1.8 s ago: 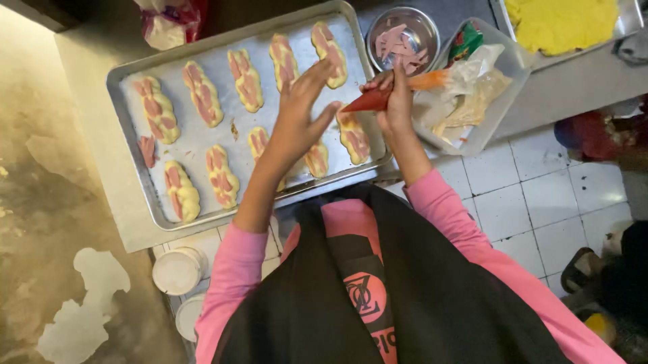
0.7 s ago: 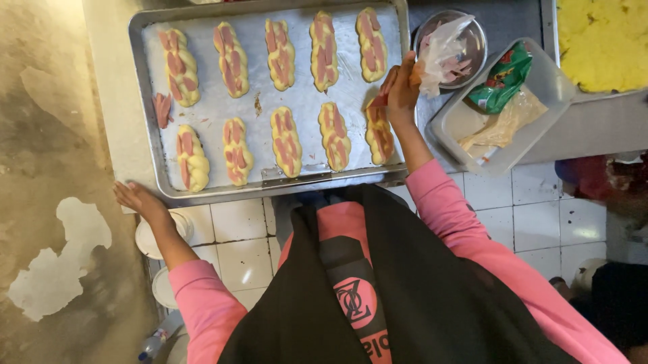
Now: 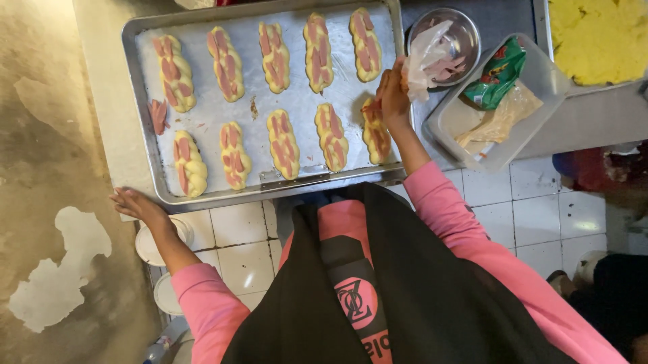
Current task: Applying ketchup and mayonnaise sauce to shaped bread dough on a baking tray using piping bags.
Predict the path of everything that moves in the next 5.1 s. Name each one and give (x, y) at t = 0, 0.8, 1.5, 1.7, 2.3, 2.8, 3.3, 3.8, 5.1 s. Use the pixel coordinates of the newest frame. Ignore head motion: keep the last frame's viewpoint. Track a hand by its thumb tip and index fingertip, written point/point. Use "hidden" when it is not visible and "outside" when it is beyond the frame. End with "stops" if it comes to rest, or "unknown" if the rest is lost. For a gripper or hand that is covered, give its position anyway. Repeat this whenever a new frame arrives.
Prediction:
ketchup piping bag: (411, 73) (407, 72) (408, 76) (404, 76) (401, 85) (426, 88) (402, 96) (404, 99) (421, 115)
right hand: (401, 60)/(387, 91) (395, 60)/(381, 93) (398, 65)/(387, 95) (393, 68)/(383, 92) (383, 92)/(388, 78) (417, 75)/(408, 91) (387, 97)/(390, 77) (386, 102)/(392, 83) (403, 116)/(408, 101)

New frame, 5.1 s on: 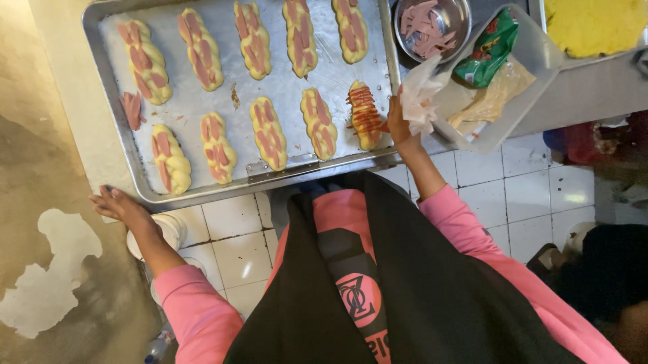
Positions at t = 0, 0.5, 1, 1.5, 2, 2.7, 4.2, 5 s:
ketchup piping bag: (412, 102) (415, 109) (407, 114) (421, 106) (411, 47) (356, 38) (346, 61) (342, 73)
right hand: (394, 104)/(398, 88) (398, 111)/(403, 95) (390, 117)/(390, 119) (404, 106)/(400, 126) (391, 34)/(374, 62) (338, 32)/(336, 65) (325, 56)/(327, 85) (319, 70)/(323, 98)

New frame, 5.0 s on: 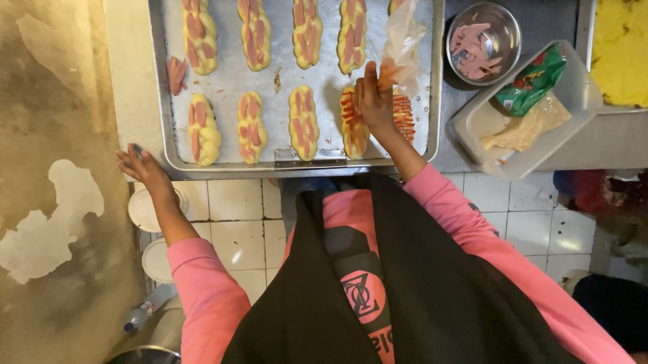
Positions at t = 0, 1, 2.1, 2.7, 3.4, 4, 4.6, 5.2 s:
ketchup piping bag: (390, 73) (406, 86) (394, 111) (382, 115) (317, 29) (321, 36) (336, 45) (343, 55)
right hand: (369, 66)/(365, 95) (386, 81)/(380, 105) (368, 117)/(373, 96) (358, 125)/(364, 118) (297, 23)/(302, 65) (303, 44)/(293, 30) (310, 48)/(304, 40) (323, 49)/(329, 82)

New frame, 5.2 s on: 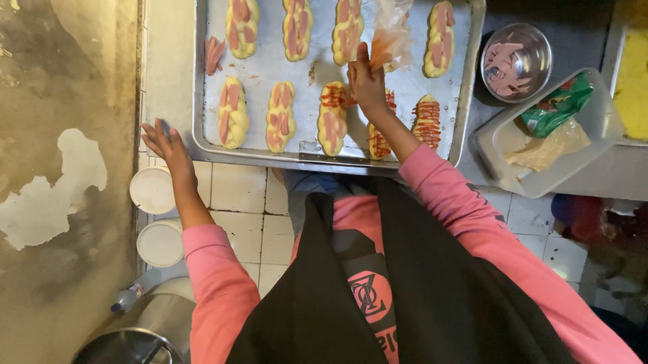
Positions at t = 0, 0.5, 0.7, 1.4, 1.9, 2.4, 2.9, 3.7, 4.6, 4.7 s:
ketchup piping bag: (379, 56) (360, 64) (370, 70) (368, 80) (346, 87) (325, 101) (325, 108) (505, 88) (558, 45) (563, 35)
left hand: (172, 129)/(157, 117) (171, 131)/(157, 119) (171, 131)/(157, 118) (169, 127)/(153, 115) (167, 127)/(153, 116) (168, 128)/(153, 116) (168, 128)/(153, 115) (132, 120)/(124, 114) (132, 139)/(140, 149) (134, 141)/(142, 149)
right hand: (360, 47)/(360, 81) (339, 62)/(344, 88) (352, 67)/(353, 95) (346, 84)/(350, 92) (330, 109)/(329, 93) (318, 124)/(307, 111) (315, 131)/(311, 119) (479, 71)/(435, 82) (552, 14)/(516, 44) (559, 6)/(517, 36)

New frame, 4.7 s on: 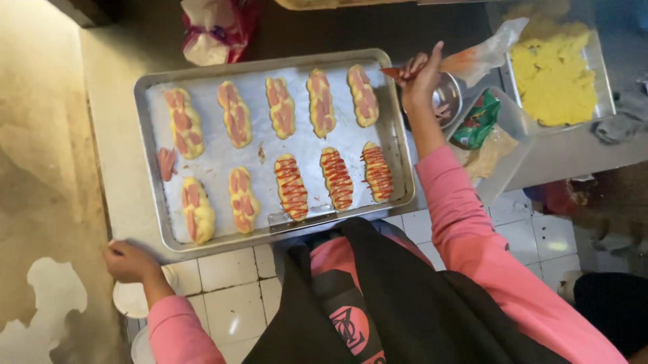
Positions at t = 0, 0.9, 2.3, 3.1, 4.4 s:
ketchup piping bag: (456, 63) (425, 50) (424, 64) (416, 76) (416, 84)
right hand: (443, 43)/(421, 71) (417, 37)/(400, 68) (417, 54)/(399, 83) (408, 67)/(397, 86) (405, 78)/(399, 95)

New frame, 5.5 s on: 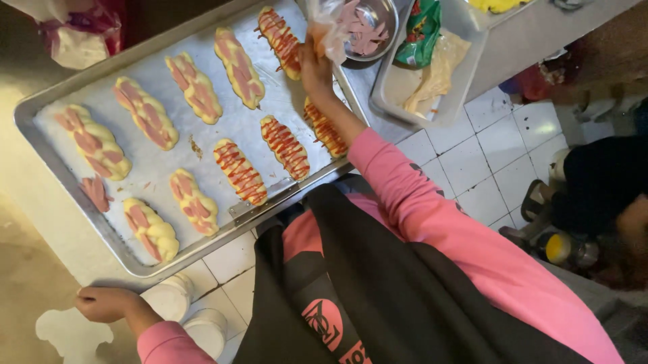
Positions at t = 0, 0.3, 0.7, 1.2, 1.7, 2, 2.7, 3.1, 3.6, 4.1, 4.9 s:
ketchup piping bag: (322, 34) (339, 27) (335, 33) (343, 36) (351, 35) (312, 10) outside (261, 1) (276, 2) (286, 4) (268, 20)
left hand: (75, 294)/(90, 292) (81, 295)/(93, 292) (82, 295)/(96, 292) (87, 288)/(101, 289) (88, 293)/(104, 291) (97, 291)/(111, 288) (105, 289)/(111, 284) (102, 287)/(109, 281) stops
right hand: (310, 35)/(308, 59) (326, 17)/(322, 46) (319, 32)/(318, 57) (328, 35)/(328, 61) (336, 32)/(335, 51) outside/(294, 30) outside outside/(248, 18) (263, 2)/(258, 10) (273, 3)/(282, 34) (251, 38)/(256, 16)

